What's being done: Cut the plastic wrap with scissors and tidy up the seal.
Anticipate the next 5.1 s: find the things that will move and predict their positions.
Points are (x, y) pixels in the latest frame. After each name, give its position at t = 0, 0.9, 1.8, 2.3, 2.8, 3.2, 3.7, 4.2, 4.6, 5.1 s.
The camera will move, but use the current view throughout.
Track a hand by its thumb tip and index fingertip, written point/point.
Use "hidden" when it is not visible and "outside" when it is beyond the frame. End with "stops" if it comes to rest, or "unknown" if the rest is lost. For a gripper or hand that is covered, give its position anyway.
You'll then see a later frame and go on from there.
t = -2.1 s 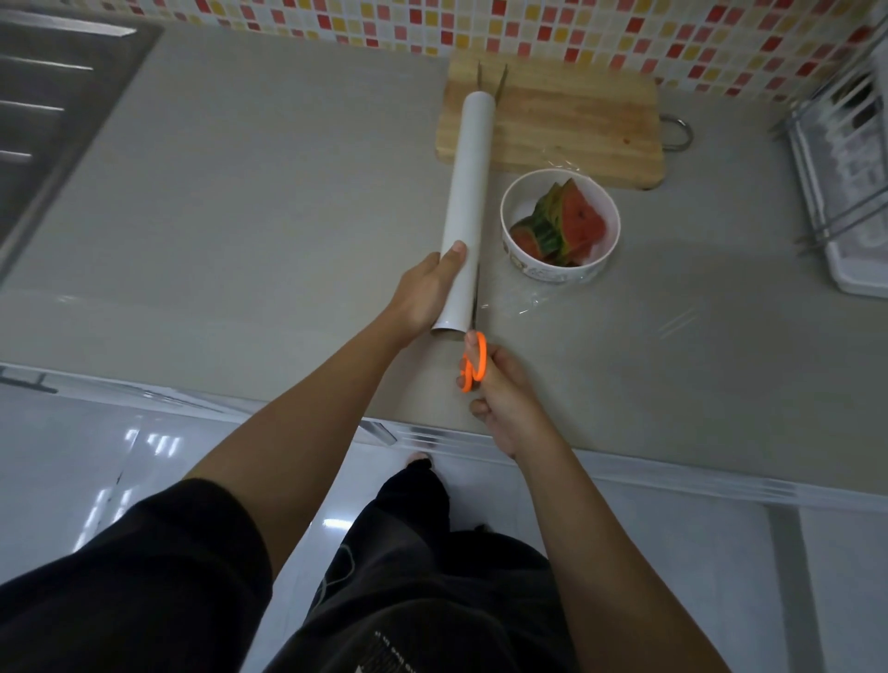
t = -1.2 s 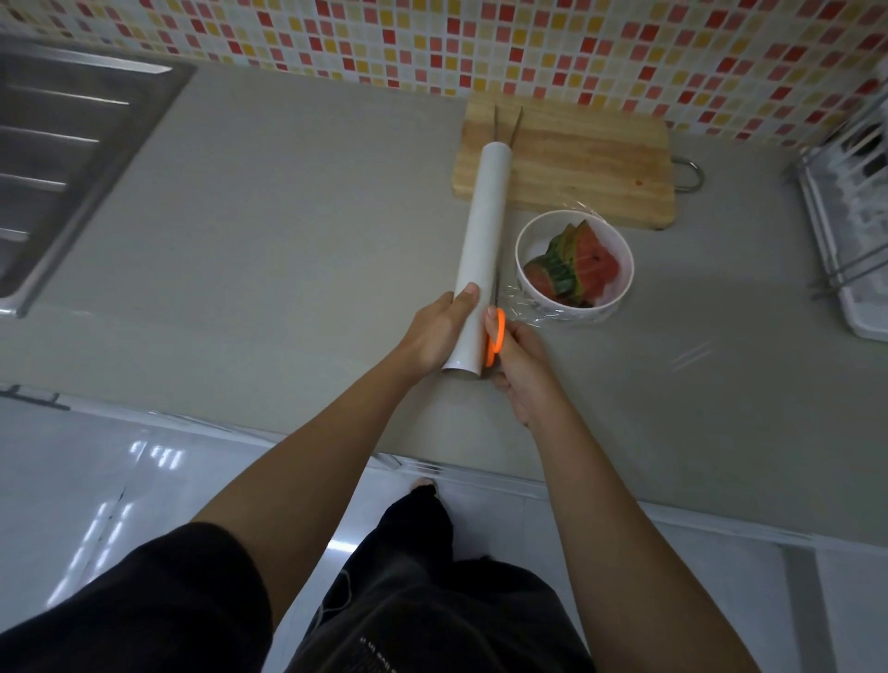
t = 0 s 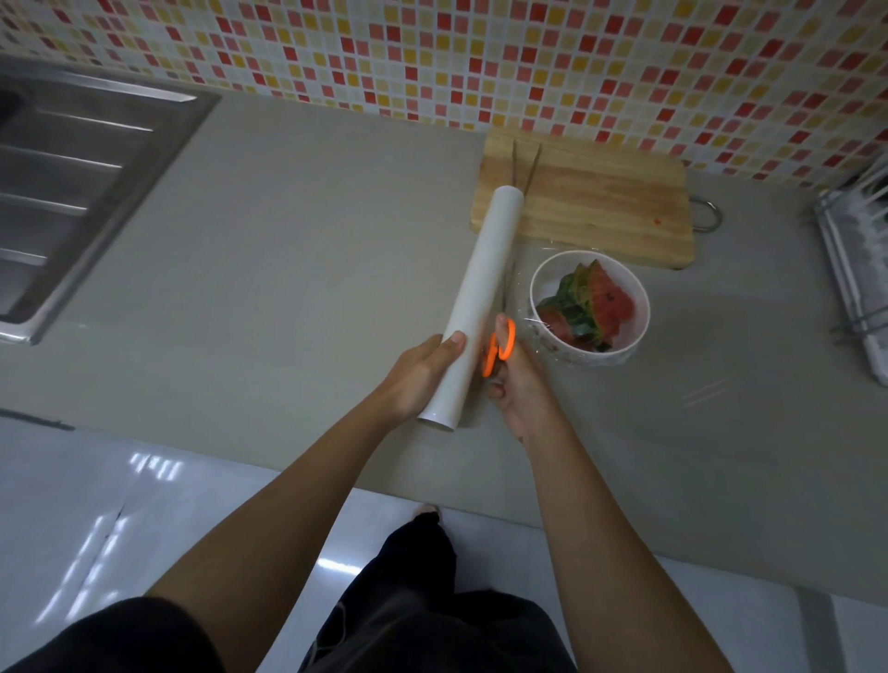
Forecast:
white roll of plastic wrap: (475, 305) (426, 301) (387, 290) stops
orange-handled scissors: (504, 322) (484, 258) (464, 258) (453, 316) (438, 333) stops
white bowl of watermelon covered with plastic wrap: (588, 305) (588, 305) (588, 305) (588, 305) (588, 305) (588, 305) (582, 330) stops
left hand: (461, 337)/(466, 360) (404, 319)/(419, 344) (366, 298)/(369, 316) (371, 311)/(376, 311) (360, 310)/(363, 306) (472, 282)/(488, 304) (529, 257)/(544, 299) (514, 247)/(528, 284) (530, 251)/(524, 286) (528, 249)/(532, 293)
right hand: (492, 312)/(492, 345) (472, 246)/(472, 277) (453, 255)/(452, 290) (448, 319)/(464, 326) (439, 322)/(459, 315) (648, 236)/(629, 259) (674, 295)/(612, 335) (644, 267)/(610, 287) (626, 261)/(610, 281) (624, 266)/(607, 278)

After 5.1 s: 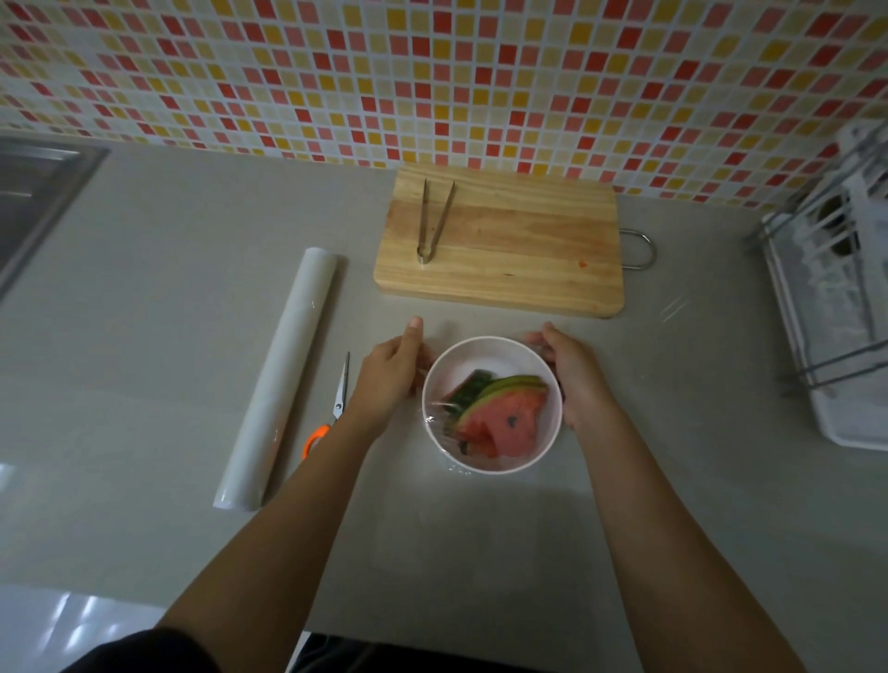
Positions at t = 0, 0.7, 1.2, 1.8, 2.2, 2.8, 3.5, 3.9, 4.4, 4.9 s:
left hand: (422, 321)/(435, 367) (411, 325)/(415, 358) (410, 324)/(414, 349) (424, 344)/(435, 337) (421, 351)/(444, 359) (351, 344)/(379, 345) (420, 339)/(457, 334) (422, 314)/(455, 307) (442, 347)/(463, 331) (464, 324)/(496, 332)
right hand: (540, 325)/(520, 342) (545, 327)/(524, 338) (558, 324)/(534, 331) (543, 342)/(519, 350) (535, 353)/(521, 350) (616, 350)/(600, 342) (557, 324)/(503, 326) (571, 330)/(523, 320) (579, 309)/(517, 332) (572, 322)/(510, 334)

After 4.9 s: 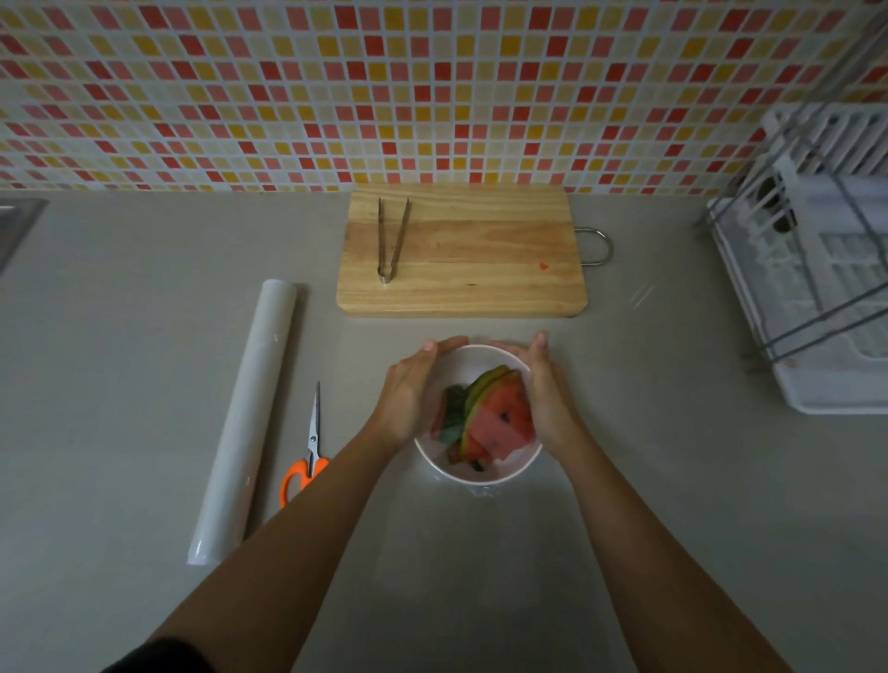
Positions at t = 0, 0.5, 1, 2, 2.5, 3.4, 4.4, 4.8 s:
white bowl of watermelon covered with plastic wrap: (479, 413) (484, 415) (486, 416) (490, 406) (476, 407) (478, 404) (472, 398) (472, 397)
left hand: (430, 341)/(464, 344) (427, 335)/(456, 353) (413, 360)/(433, 340) (427, 334)/(441, 381) (398, 356)/(413, 342) (415, 364)/(433, 356) (389, 370)/(444, 360) (391, 354)/(430, 344)
right hand: (535, 327)/(478, 344) (566, 324)/(509, 346) (594, 323)/(544, 308) (560, 334)/(498, 359) (560, 331)/(535, 312) (548, 375)/(531, 345) (586, 380)/(537, 348) (573, 367)/(517, 340)

